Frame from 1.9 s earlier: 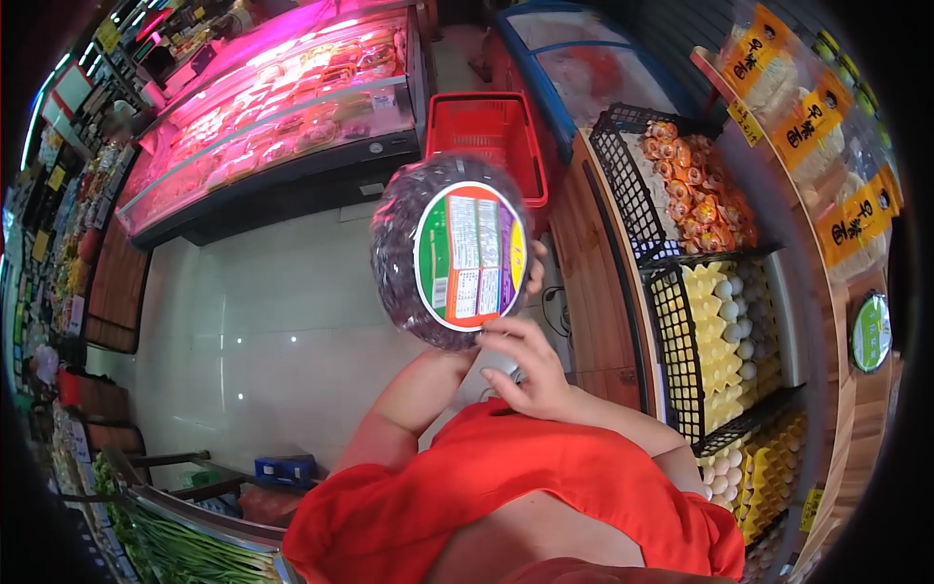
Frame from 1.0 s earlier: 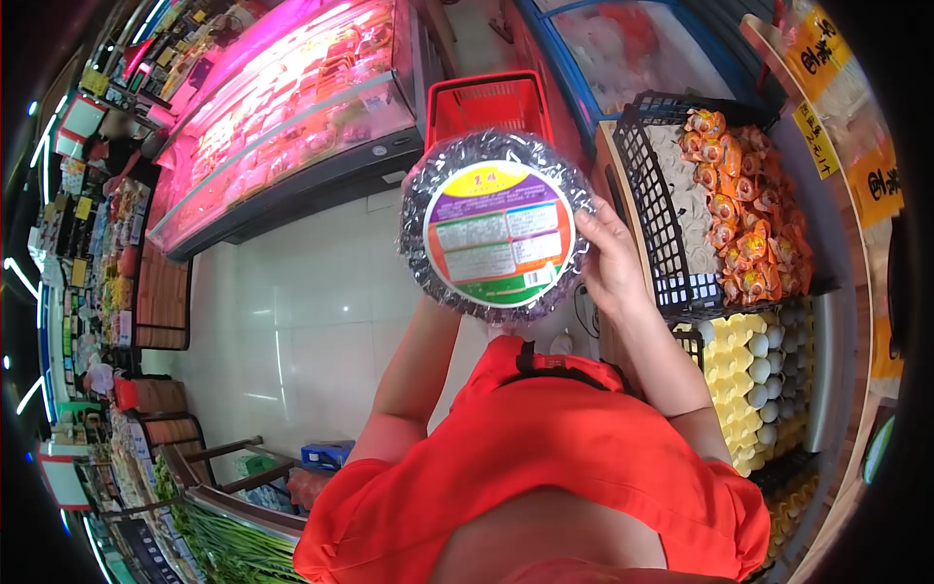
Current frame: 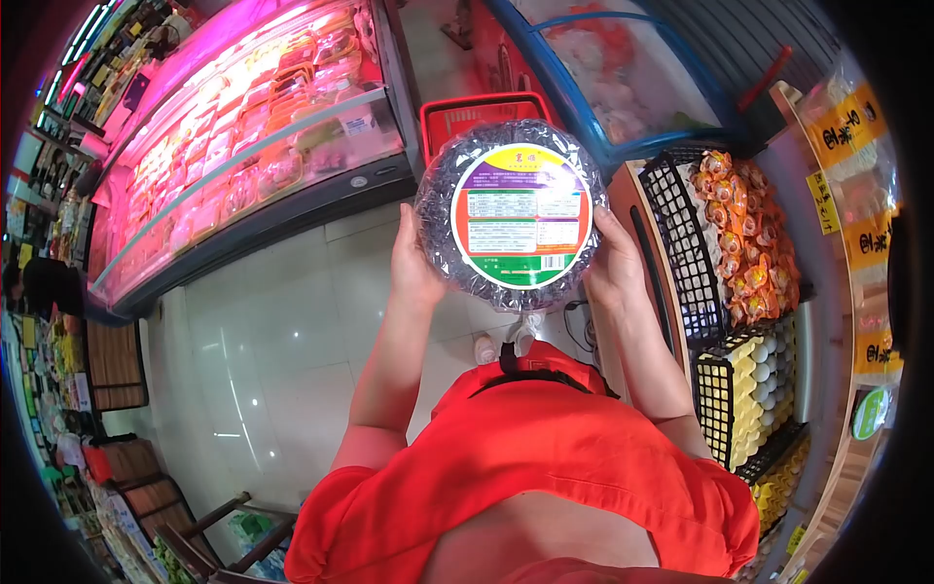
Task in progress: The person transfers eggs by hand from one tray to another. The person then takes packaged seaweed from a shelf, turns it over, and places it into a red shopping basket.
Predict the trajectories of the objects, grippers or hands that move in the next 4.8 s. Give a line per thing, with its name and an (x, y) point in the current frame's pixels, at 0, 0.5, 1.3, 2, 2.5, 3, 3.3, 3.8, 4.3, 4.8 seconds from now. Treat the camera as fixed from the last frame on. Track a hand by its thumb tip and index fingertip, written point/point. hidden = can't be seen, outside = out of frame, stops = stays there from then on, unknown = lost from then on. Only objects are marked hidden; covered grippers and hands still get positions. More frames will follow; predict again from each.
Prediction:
round seaweed pack with purple and yellow label: (512, 216) (532, 161) (531, 153) (522, 134) (533, 121) (539, 115) (531, 110) (537, 107) (536, 103) (535, 99)
left hand: (402, 205)/(445, 187) (436, 152)/(467, 141) (480, 138)/(487, 137) (468, 125)/(477, 120) (473, 110)/(482, 104) (473, 103)/(483, 91) (461, 100)/(472, 92) (464, 97)/(475, 86) unknown
right hand: (600, 208)/(581, 196) (610, 156)/(594, 150) (591, 147)/(578, 147) (589, 131)/(576, 129) (606, 125)/(593, 120) (633, 140)/(632, 125) (803, 312)/(771, 310) (854, 297)/(802, 329) stops

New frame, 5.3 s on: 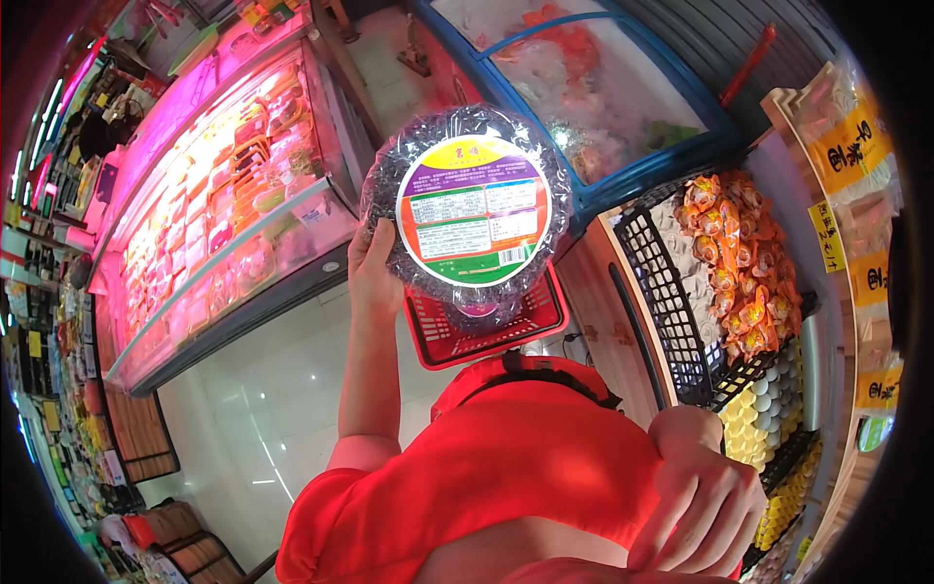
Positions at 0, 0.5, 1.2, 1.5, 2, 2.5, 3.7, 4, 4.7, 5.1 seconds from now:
round seaweed pack with purple and yellow label: (466, 206) (466, 205) (462, 209) (462, 208) (463, 205) (464, 206) (473, 215) (482, 220) (482, 234) (475, 250)
left hand: (383, 223)/(391, 203) (383, 221)/(393, 200) (384, 219)/(393, 196) (385, 216)/(396, 196) (385, 214)/(397, 195) (385, 214)/(396, 196) (398, 221)/(411, 203) (413, 228)/(422, 212) (490, 274)/(461, 236) (472, 276)/(451, 252)
right hand: outside/(693, 580) outside (738, 538)/(704, 555) (602, 268)/(578, 293) (549, 288)/(551, 270) (528, 316)/(530, 283) (521, 286)/(509, 264) (524, 280)/(516, 263) (508, 293)/(513, 265) (503, 313)/(496, 273)

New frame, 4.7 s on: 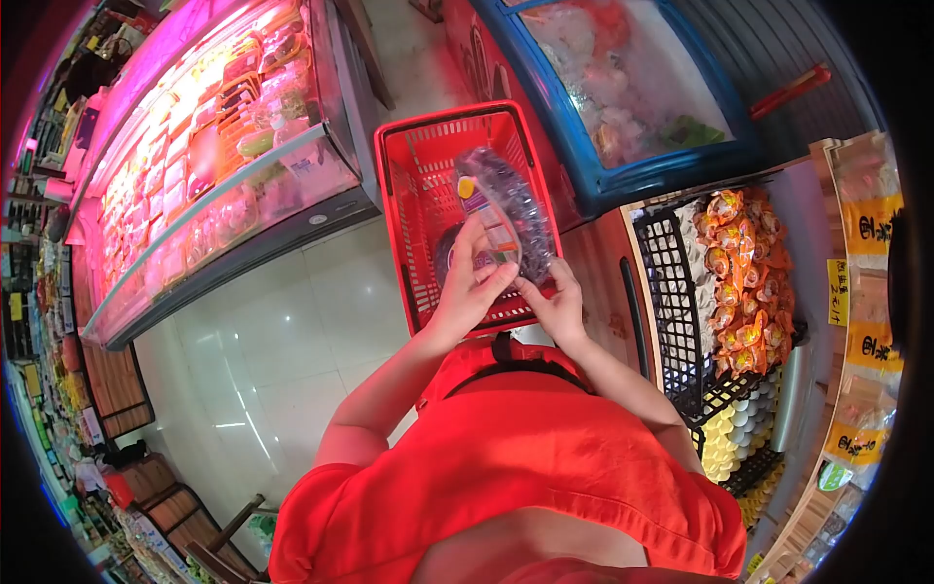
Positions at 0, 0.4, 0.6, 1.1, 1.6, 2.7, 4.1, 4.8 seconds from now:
round seaweed pack with purple and yellow label: (504, 216) (491, 230) (494, 242) (492, 238) (549, 273) (563, 273) (543, 258) (488, 245)
left hand: (509, 265)/(480, 215) (485, 261)/(461, 227) (484, 267)/(463, 237) (466, 271)/(455, 242) (486, 299)/(500, 266) (530, 330)/(547, 327) (508, 307)/(501, 275) (453, 278)/(452, 258)
right hand: (521, 282)/(532, 253) (512, 302)/(512, 260) (509, 310)/(503, 269) (536, 276)/(561, 245) (577, 252)/(555, 246) unknown

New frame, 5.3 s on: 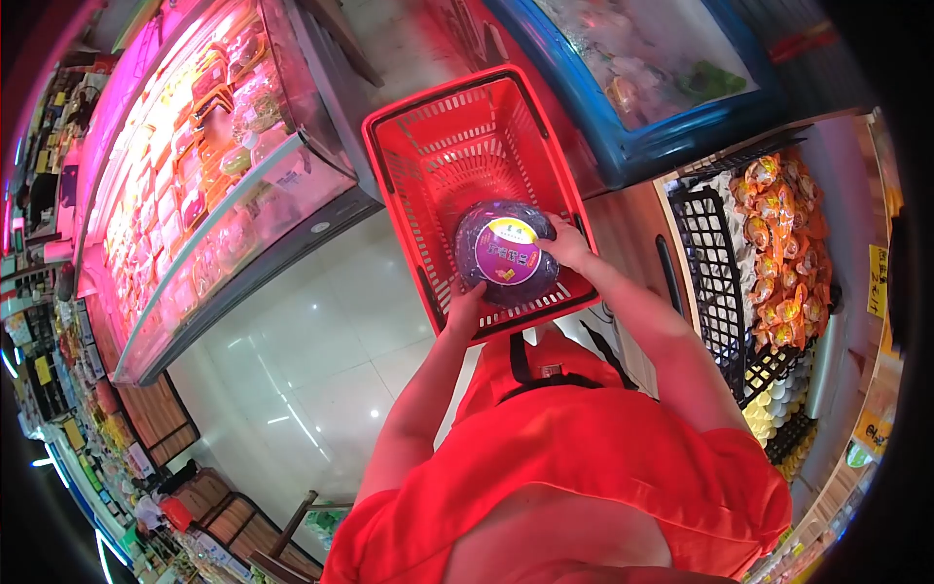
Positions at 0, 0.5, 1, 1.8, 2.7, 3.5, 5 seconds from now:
round seaweed pack with purple and yellow label: (506, 251) (504, 247) (492, 233) stops
round seaweed pack with green label: (858, 454) (858, 454) (858, 454) (858, 454) hidden hidden (712, 532)
left hand: (485, 282)/(471, 272) (485, 288)/(480, 279) (530, 284)/(515, 239) (720, 508)/(747, 507) unknown
right hand: (537, 244)/(547, 214) (539, 274)/(534, 243) (556, 338)/(558, 308) (668, 522)/(686, 514) unknown

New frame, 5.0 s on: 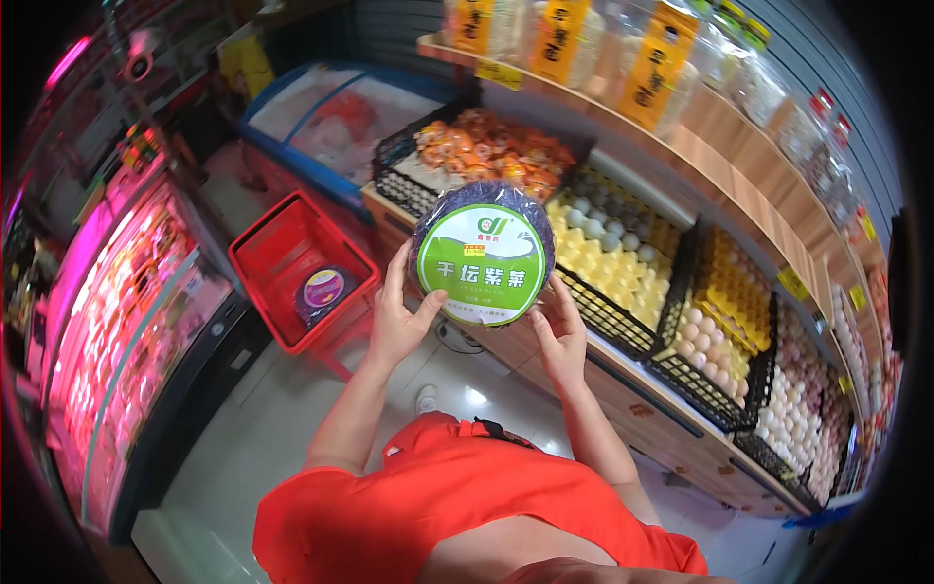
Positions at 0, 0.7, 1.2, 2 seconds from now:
round seaweed pack with green label: (483, 255) (299, 259) (318, 283) (320, 282)
left hand: (446, 291)/(412, 244) (295, 286)/(279, 279) (314, 301)/(303, 302) (317, 303)/(299, 286)
right hand: (535, 313)/(553, 273) (333, 269)/(338, 247) (346, 291)/(351, 280) (339, 298)/(342, 292)

